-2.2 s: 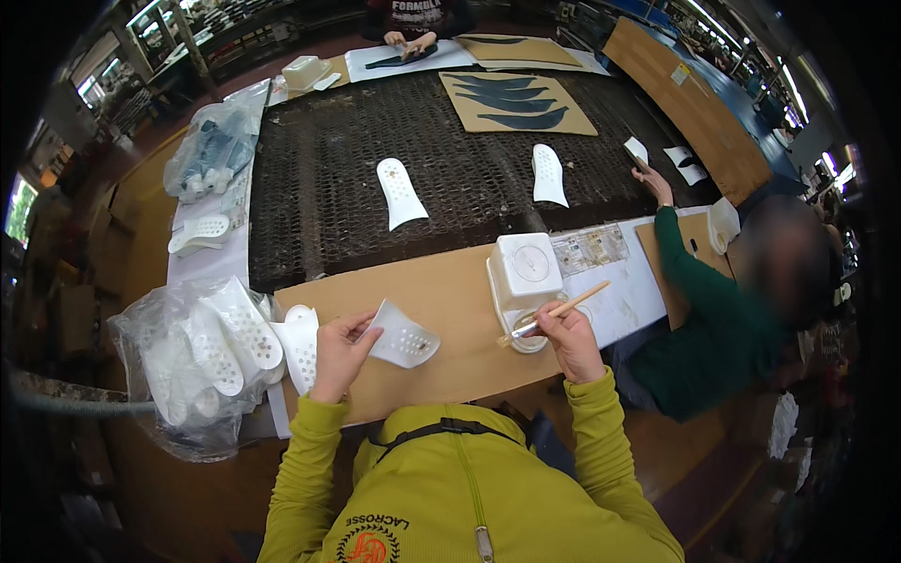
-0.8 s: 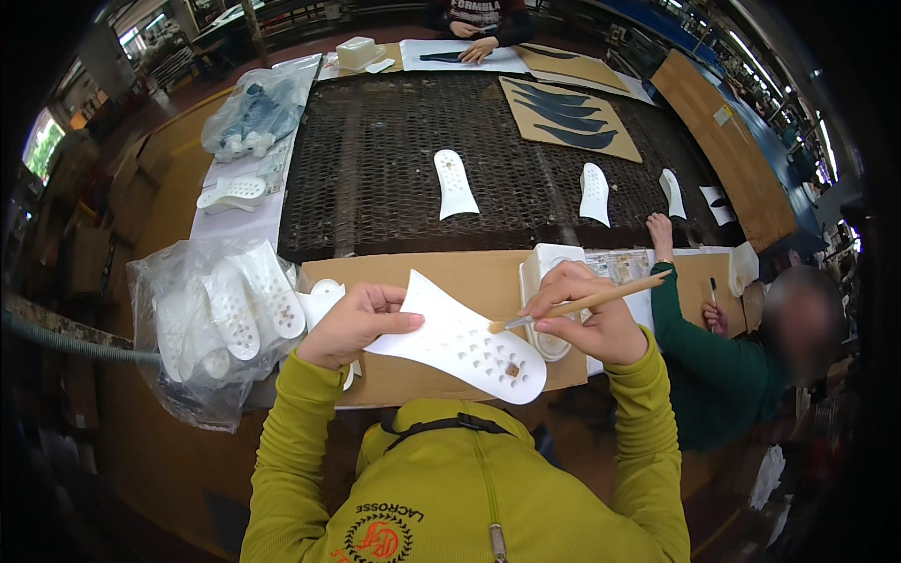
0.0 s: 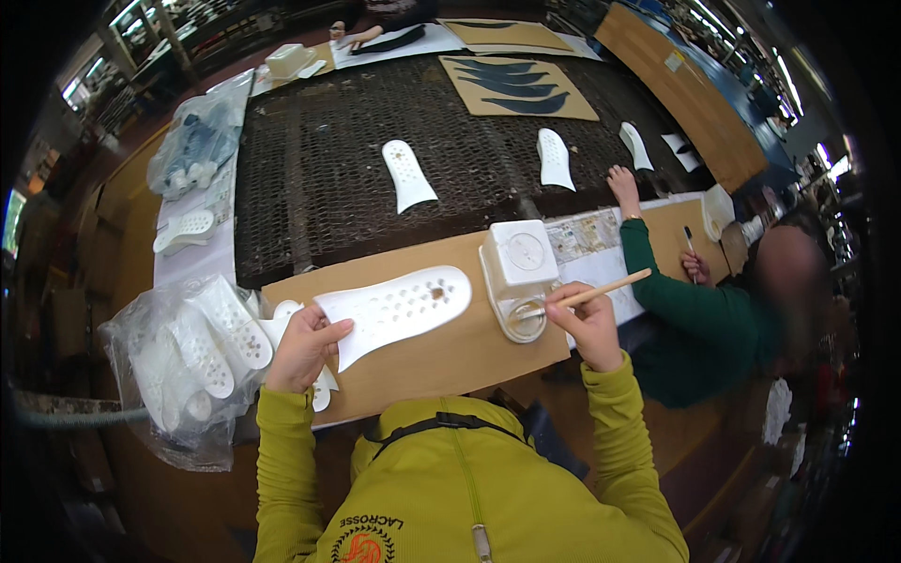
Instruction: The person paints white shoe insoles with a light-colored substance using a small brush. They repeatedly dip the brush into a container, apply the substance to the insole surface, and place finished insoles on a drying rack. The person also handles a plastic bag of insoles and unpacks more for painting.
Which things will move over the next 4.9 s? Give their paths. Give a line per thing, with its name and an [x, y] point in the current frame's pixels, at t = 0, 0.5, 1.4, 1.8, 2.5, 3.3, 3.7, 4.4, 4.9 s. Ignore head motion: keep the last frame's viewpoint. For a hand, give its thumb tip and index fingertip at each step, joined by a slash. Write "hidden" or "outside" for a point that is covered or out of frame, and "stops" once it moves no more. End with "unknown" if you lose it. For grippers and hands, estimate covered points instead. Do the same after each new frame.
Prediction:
wooden-handled brush: [584, 296] [565, 313] [576, 308] [545, 357] [532, 373] [570, 312] [547, 255] [533, 287] [584, 276]
white perforated insole: [394, 310] [399, 313] [441, 292] [458, 264] [439, 249] [402, 308] [470, 368] [467, 371] [424, 343]
left hand: [347, 321]/[351, 304] [364, 337]/[364, 324] [396, 326]/[392, 316] [428, 313]/[420, 308] [417, 282]/[412, 264] [345, 321]/[354, 312] [413, 383]/[427, 379] [407, 387]/[416, 383] [359, 363]/[370, 359]
right hand: [545, 312]/[545, 311] [544, 319]/[543, 315] [530, 299]/[536, 284] [511, 324]/[512, 307] [485, 351]/[484, 333] [546, 315]/[545, 305] [521, 293]/[508, 252] [487, 336]/[469, 291] [545, 316]/[532, 272]

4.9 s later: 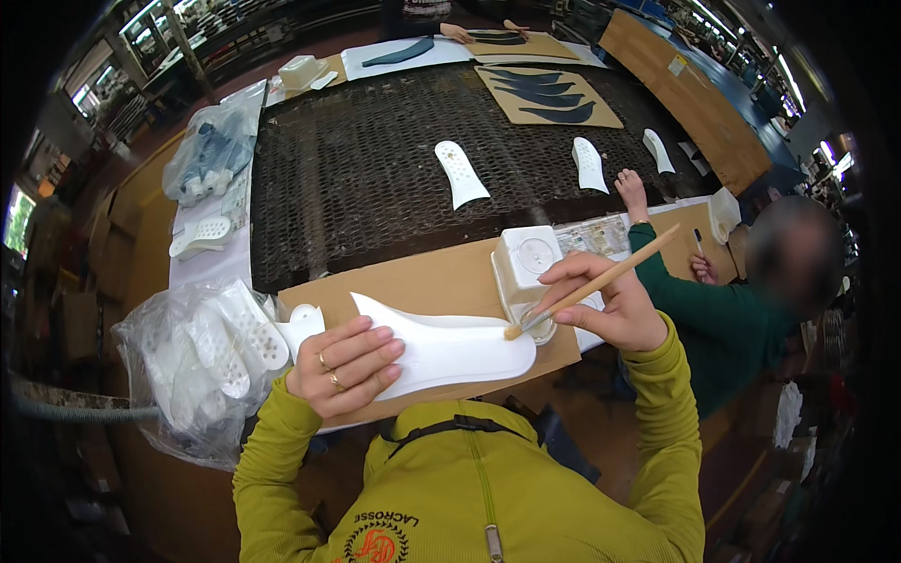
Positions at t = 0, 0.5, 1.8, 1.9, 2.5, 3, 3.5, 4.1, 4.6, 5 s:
wooden-handled brush: [593, 284] [567, 342] [494, 399] [480, 414] [555, 328] [490, 386] [501, 365] [572, 344] [577, 330] [557, 324]
white perforated insole: [443, 349] [406, 312] [454, 269] [453, 262] [419, 252] [426, 225] [411, 220] [397, 194] stops
white perforated insole: [301, 334] [301, 334] [301, 334] [301, 334] [301, 334] [301, 334] [301, 334] [301, 334] [326, 359] [381, 371]
left hand: [382, 367]/[392, 363] [365, 344]/[371, 337] [413, 318]/[414, 301] [415, 315]/[414, 299] [390, 288]/[391, 274] [412, 305]/[424, 284] [397, 265]/[404, 259] [367, 337]/[333, 313] [359, 348]/[338, 317] [378, 368]/[368, 327]
right hand: [557, 322]/[544, 281] [516, 325]/[522, 300] [457, 369]/[454, 361] [452, 382]/[444, 377] [505, 334]/[514, 312] [451, 369]/[451, 357] [456, 359]/[456, 345] [539, 336]/[540, 327] [552, 326]/[556, 320] [533, 329]/[540, 321]

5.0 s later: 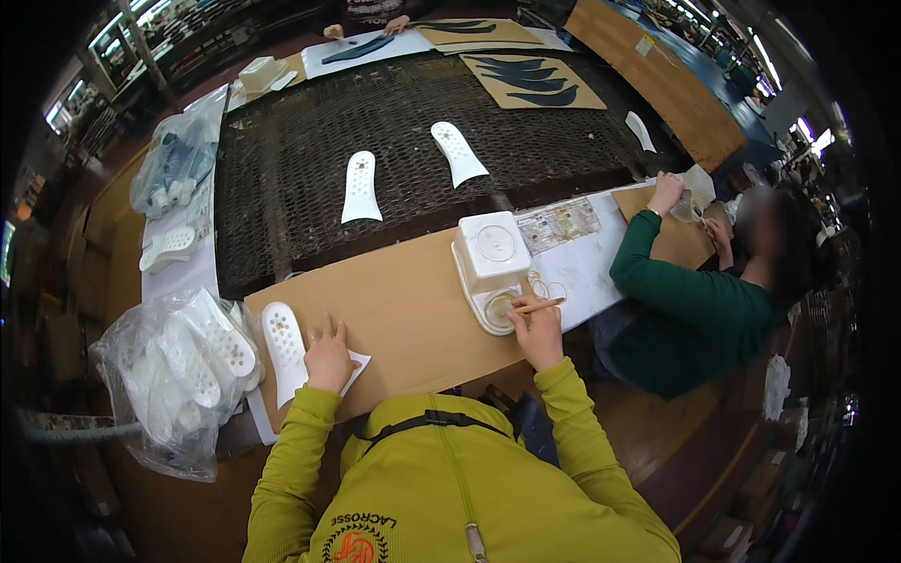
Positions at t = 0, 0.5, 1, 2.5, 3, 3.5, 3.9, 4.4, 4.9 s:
wooden-handled brush: [534, 307] [534, 303] [499, 274] [520, 308] [530, 295] [521, 298] [515, 269] [498, 294] [446, 340]
white perforated insole: [346, 366] [344, 327] [399, 339] [360, 311] [351, 281] [373, 303] [384, 291] [380, 237] [348, 219]
left hand: [353, 366]/[339, 325] [330, 328]/[323, 317] [371, 316]/[371, 313] [316, 288]/[329, 285] [317, 302]/[321, 291] [341, 331]/[341, 325] [347, 324]/[345, 325] [350, 296]/[350, 286] [350, 269]/[358, 264]
right hand: [509, 314]/[516, 306] [509, 314]/[514, 304] [468, 294]/[465, 285] [474, 322]/[473, 310] [496, 305]/[499, 303] [494, 305]/[493, 298] [474, 265]/[475, 249] [450, 275]/[455, 264] [414, 312]/[410, 304]

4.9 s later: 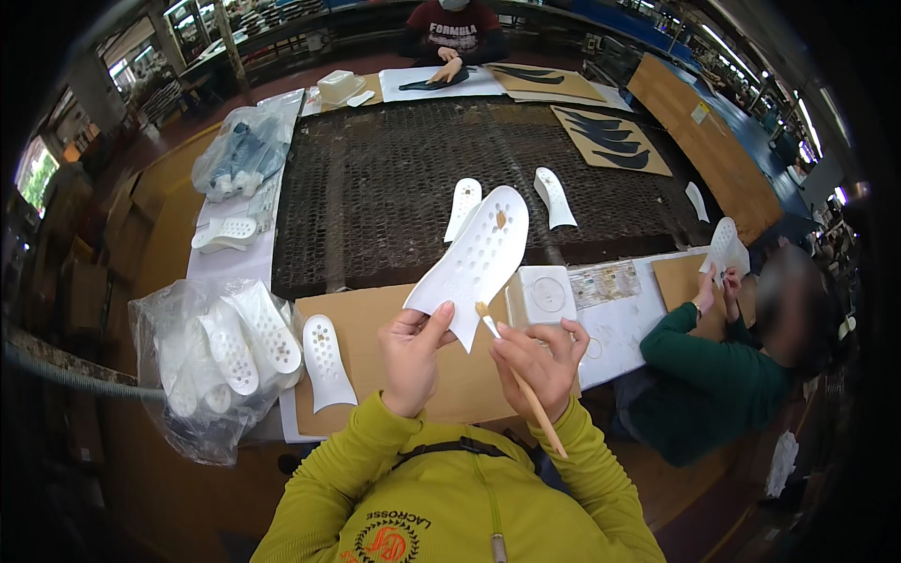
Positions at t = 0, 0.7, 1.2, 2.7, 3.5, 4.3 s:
wooden-handled brush: [522, 381] [595, 352] [577, 364] [482, 284] [568, 287] [507, 388]
white perforated insole: [474, 265] [445, 274] [423, 307] [458, 385] [410, 368] [422, 304]
left hand: [445, 304]/[450, 300] [414, 309]/[414, 300] [388, 336]/[390, 331] [397, 398]/[422, 399] [351, 392]/[366, 385] [382, 339]/[395, 326]
right hand: [496, 352]/[498, 345] [553, 358]/[555, 354] [567, 363]/[570, 362] [443, 335]/[439, 323] [534, 318]/[535, 309] [469, 357]/[475, 347]

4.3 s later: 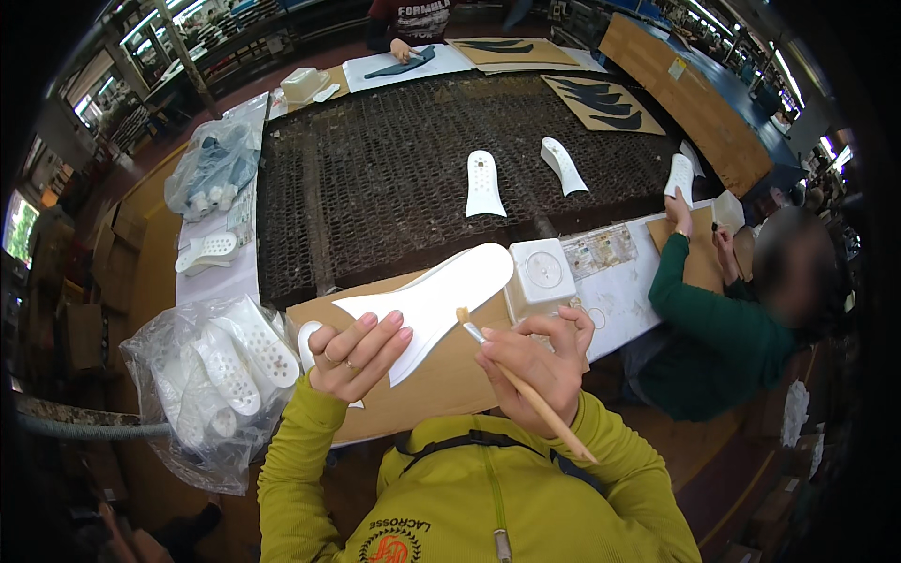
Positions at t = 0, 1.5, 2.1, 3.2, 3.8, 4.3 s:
wooden-handled brush: [527, 387] [563, 363] [541, 371] [527, 390] [609, 345] [595, 335]
white perforated insole: [429, 303] [471, 282] [476, 271] [419, 219] [394, 215] [394, 215]
white perforated insole: [313, 346] [313, 346] [313, 346] [313, 346] [313, 346] [384, 337]
left hand: [393, 344]/[404, 331] [425, 331]/[426, 312] [422, 326]/[430, 306] [404, 297]/[415, 282] [398, 311]/[374, 292] [393, 371]/[377, 334]
right hand: [485, 357]/[489, 349] [519, 362]/[523, 349] [488, 366]/[490, 353] [476, 385]/[475, 375] [574, 341]/[577, 333] [568, 337]/[571, 335]

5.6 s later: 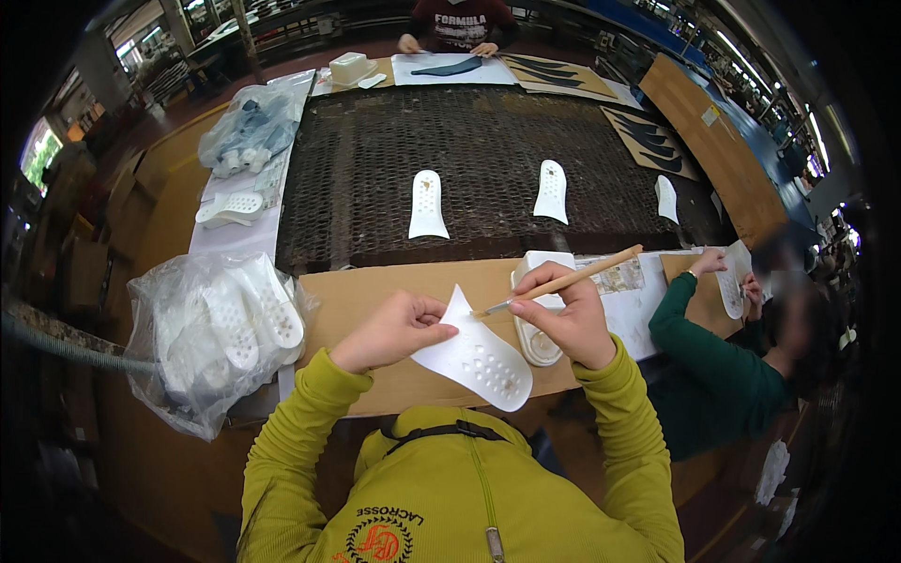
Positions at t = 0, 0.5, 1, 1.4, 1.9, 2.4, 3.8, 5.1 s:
wooden-handled brush: [560, 281] [546, 292] [564, 327] [574, 324] [579, 320] [558, 352] [488, 312] [514, 382]
white perforated insole: [476, 355] [460, 366] [436, 330] [418, 301] [416, 297] [360, 314] [342, 297] [391, 250]
left hand: [452, 333]/[457, 325] [452, 342]/[455, 339] [409, 304]/[417, 300] [377, 286]/[391, 280] [371, 315]/[375, 302] [377, 321]/[379, 317] [347, 328]/[350, 313] [401, 292]/[408, 271]
right hand: [513, 308]/[518, 296] [492, 309]/[497, 301] [514, 333]/[515, 324] [529, 327]/[529, 318] [543, 331]/[547, 327] [545, 349]/[550, 340] [443, 294]/[448, 287] [455, 365]/[459, 362]

